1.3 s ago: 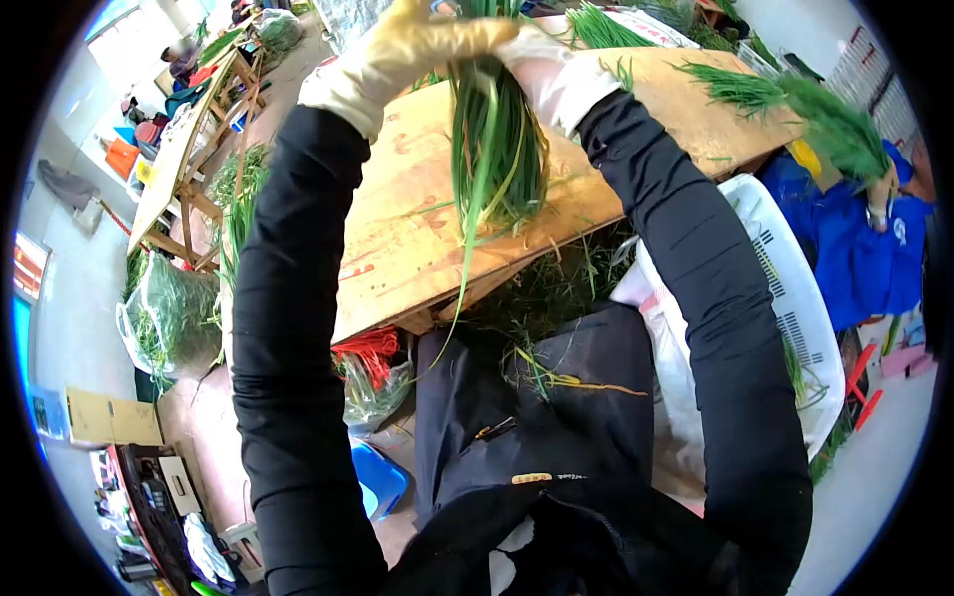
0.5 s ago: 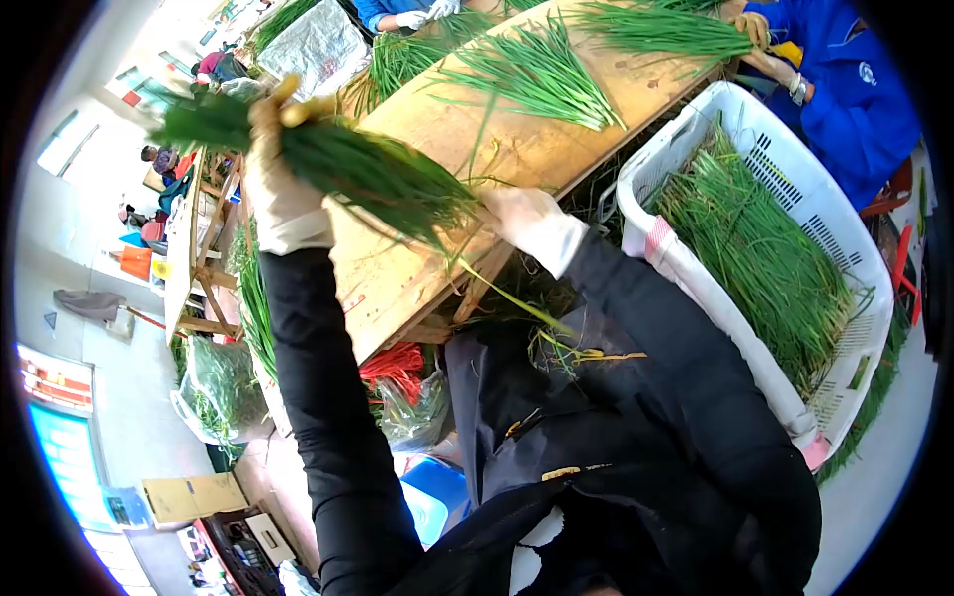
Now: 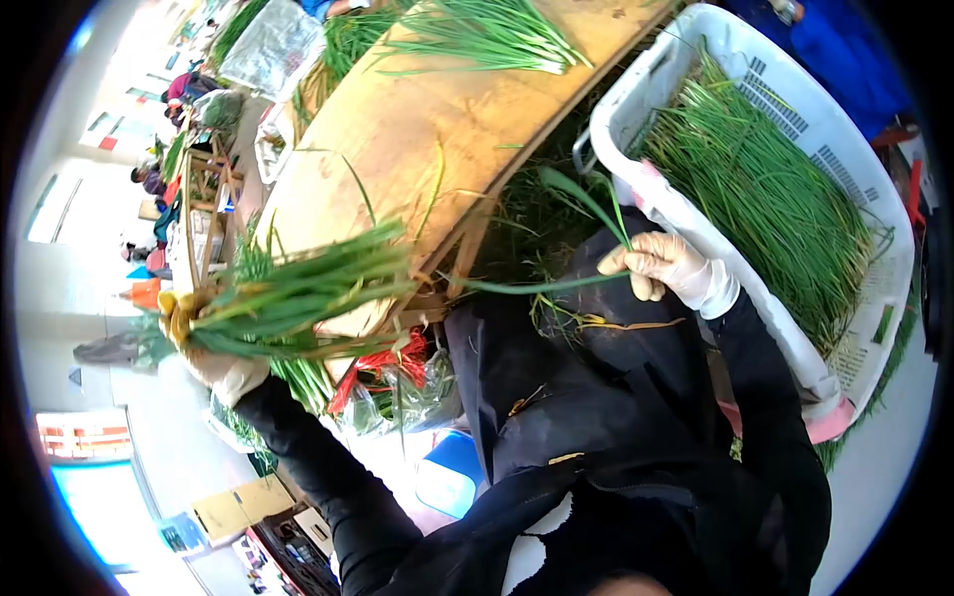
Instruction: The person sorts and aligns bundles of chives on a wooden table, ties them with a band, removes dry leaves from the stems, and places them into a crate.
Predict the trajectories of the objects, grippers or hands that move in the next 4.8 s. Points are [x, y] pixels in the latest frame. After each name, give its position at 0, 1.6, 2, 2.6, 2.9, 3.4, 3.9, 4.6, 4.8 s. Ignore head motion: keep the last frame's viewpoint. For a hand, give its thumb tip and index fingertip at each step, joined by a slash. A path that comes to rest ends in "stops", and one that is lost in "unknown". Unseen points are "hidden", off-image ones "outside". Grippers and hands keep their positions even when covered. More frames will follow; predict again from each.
bunch of green chives: [280, 301] [349, 282] [345, 304] [383, 312] [402, 300] [402, 309] [405, 332] [388, 350] [392, 353]
left hand: [176, 322]/[172, 304] [252, 310]/[257, 292] [240, 332]/[246, 312] [279, 333]/[281, 306] [299, 324]/[307, 293] [304, 333]/[310, 296] [299, 353]/[304, 321] [301, 377]/[300, 347] [311, 370]/[318, 342]
right hand: [629, 261]/[610, 272] [497, 299]/[478, 296] [584, 285]/[566, 239] [475, 251]/[473, 237] [520, 154]/[495, 180] [466, 280]/[441, 258] [619, 255]/[616, 272] [534, 249]/[538, 266] [569, 306]/[539, 269]

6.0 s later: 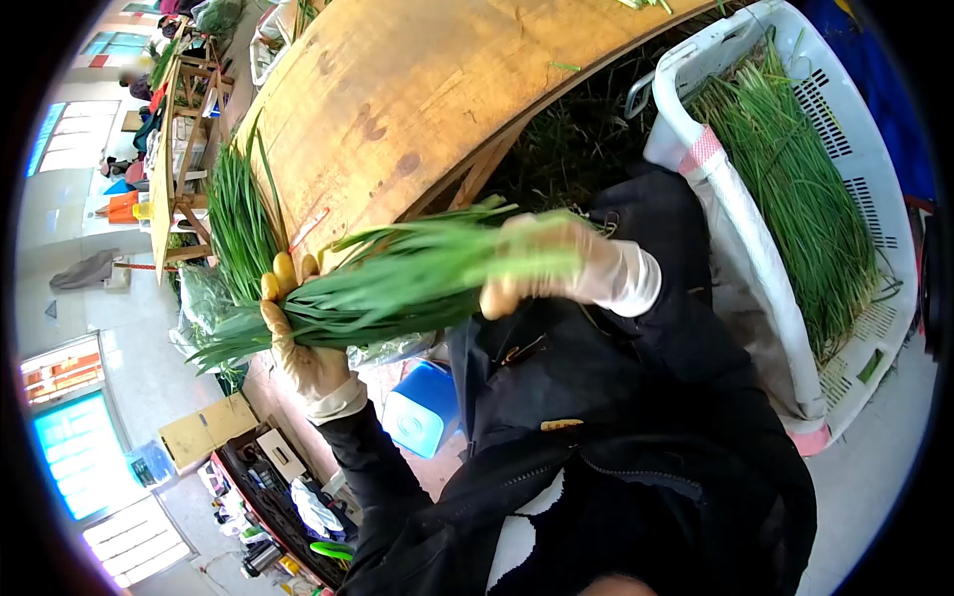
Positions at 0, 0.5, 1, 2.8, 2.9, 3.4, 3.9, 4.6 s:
bunch of green chives: [391, 283] [374, 313] [391, 306] [389, 333] [388, 343] [390, 353] [391, 322] [390, 259]
left hand: [262, 310]/[265, 276] [257, 344]/[256, 346] [315, 305]/[288, 292] [263, 339]/[286, 353] [239, 349]/[267, 372] [235, 365]/[266, 387] [241, 297]/[264, 315] [263, 234]/[290, 228]
right hand: [510, 294]/[482, 286] [588, 261]/[574, 228] [512, 265]/[489, 212] [531, 263]/[534, 258] [577, 239]/[581, 238] [530, 268]/[524, 265] [565, 258]/[528, 195] [590, 139]/[557, 151]

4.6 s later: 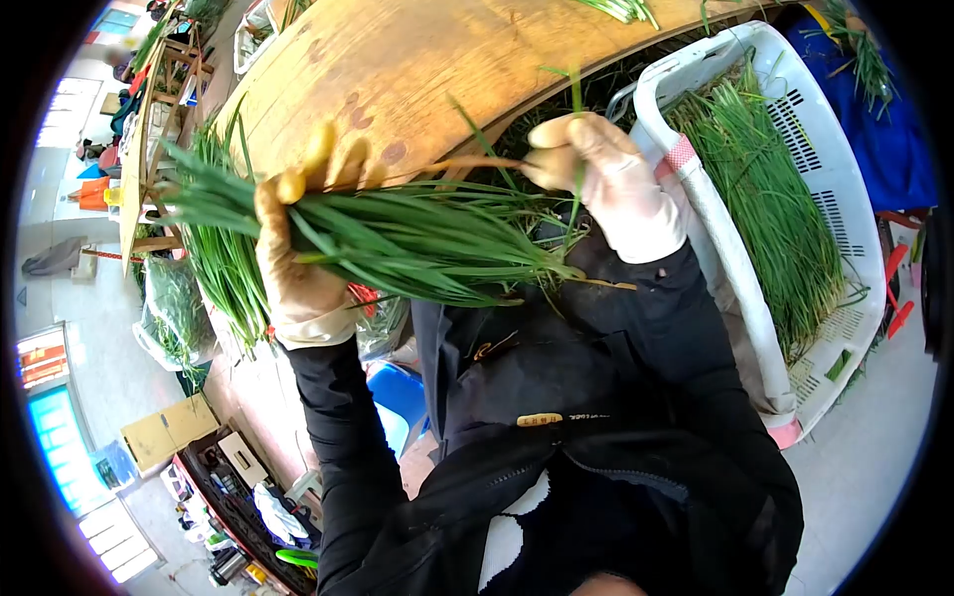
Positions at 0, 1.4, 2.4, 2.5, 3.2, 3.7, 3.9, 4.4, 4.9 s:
bunch of green chives: [380, 238] [355, 292] [310, 251] [321, 233] [684, 163] [684, 200] [678, 186] [573, 84] [393, 97]
left hand: [252, 204]/[281, 198] [188, 265]/[210, 256] [212, 204]/[253, 174] [239, 171]/[288, 140] [457, 228]/[481, 246] [562, 277]/[569, 282] [488, 294]/[481, 268] [583, 285]/[557, 177] [442, 194]/[482, 169]
right hand: [582, 134]/[550, 143] [545, 203]/[533, 168] [612, 225]/[602, 164] [586, 248]/[562, 137] [749, 106]/[725, 55] [753, 146]/[744, 111] [746, 119]/[706, 67] outside [512, 39]/[492, 29]

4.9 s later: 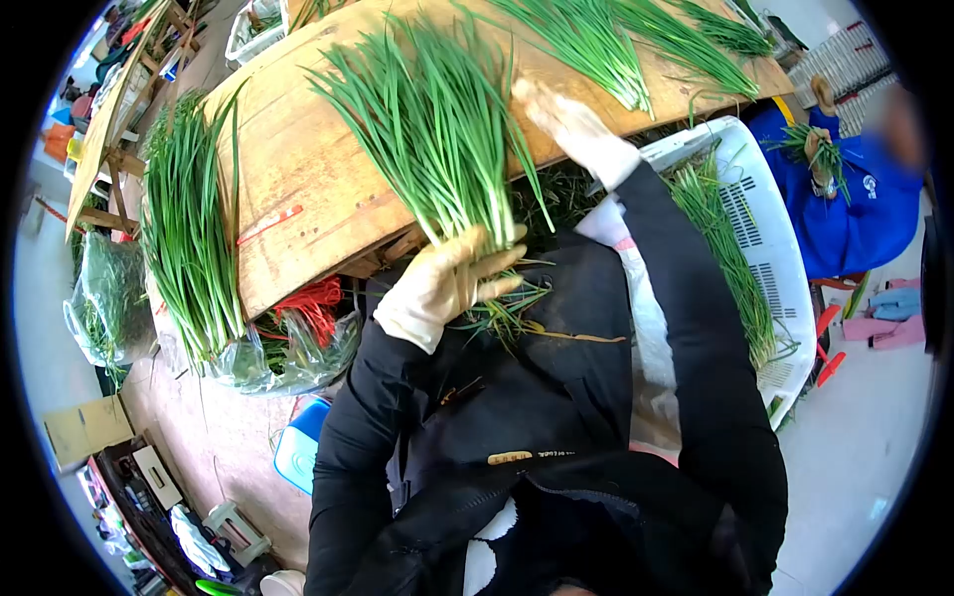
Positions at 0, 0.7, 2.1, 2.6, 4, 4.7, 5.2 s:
left hand: [467, 237]/[497, 220] [449, 215]/[476, 196] [423, 253]/[456, 229] [455, 214]/[473, 210] [467, 238]/[477, 231] [441, 230]/[457, 235] [447, 231]/[456, 234]
right hand: [543, 106]/[522, 90] [529, 172]/[520, 154] [489, 211]/[489, 198] [480, 255]/[473, 243] [473, 268]/[489, 263] [486, 232]/[469, 214] [567, 329]/[576, 329]

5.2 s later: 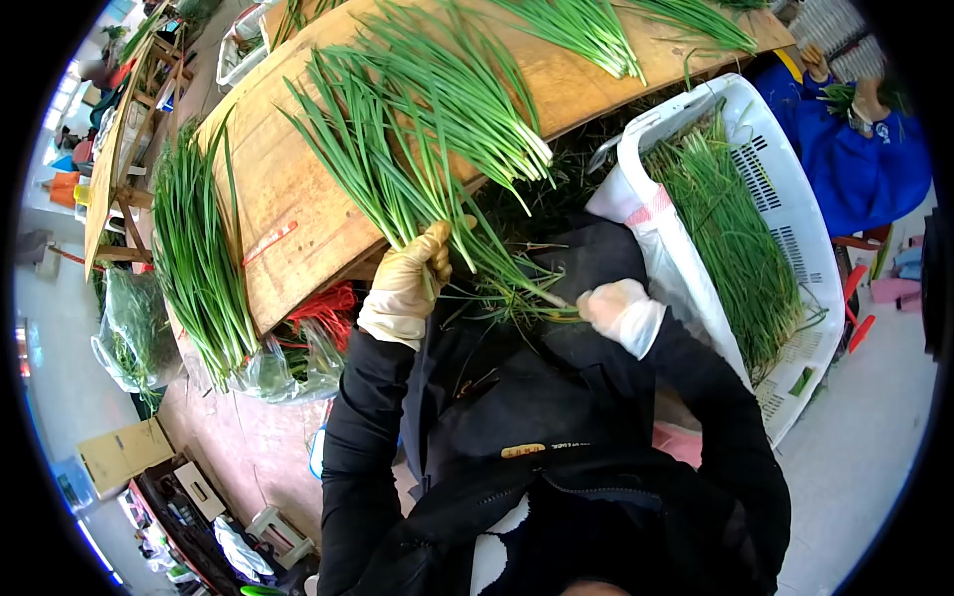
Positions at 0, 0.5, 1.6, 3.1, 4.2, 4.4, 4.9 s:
left hand: [433, 230]/[445, 231] [411, 232]/[429, 215] [490, 190]/[495, 179] [464, 226]/[477, 223] [472, 210]/[483, 204] [464, 213]/[487, 198] [462, 206]/[488, 196]
right hand: [578, 314]/[587, 313] [656, 322]/[662, 297] [504, 154]/[505, 150] [485, 230]/[491, 243] [539, 164]/[561, 150] [543, 149]/[546, 163] [539, 237]/[555, 243]

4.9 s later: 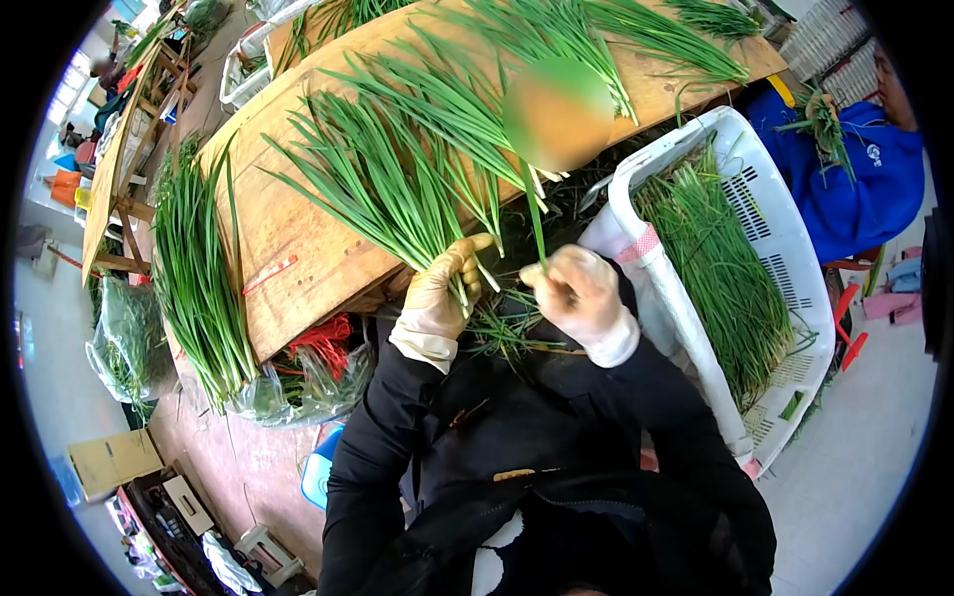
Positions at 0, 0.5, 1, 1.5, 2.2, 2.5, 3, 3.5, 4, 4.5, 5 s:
bunch of green chives: [395, 182] [410, 168] [406, 168] [400, 166] [426, 164] [428, 155] [468, 136] [546, 87] [630, 89] stops
left hand: [456, 250]/[482, 239] [474, 253]/[485, 248] [475, 238]/[500, 224] [472, 242]/[496, 233] [451, 273]/[473, 265] [398, 244]/[358, 199] [453, 219]/[414, 164] [520, 90]/[494, 62] [569, 74]/[561, 53] [559, 103]/[552, 71] [755, 285]/[753, 279]
right hand: [529, 281]/[545, 288] [541, 175]/[547, 155] [508, 275]/[515, 262] [556, 224]/[565, 221] [536, 190]/[543, 197] [495, 228]/[494, 201] [503, 178]/[492, 154] [728, 353]/[717, 344] [771, 374]/[788, 347] [774, 348]/[782, 323] [782, 346]/[791, 334]

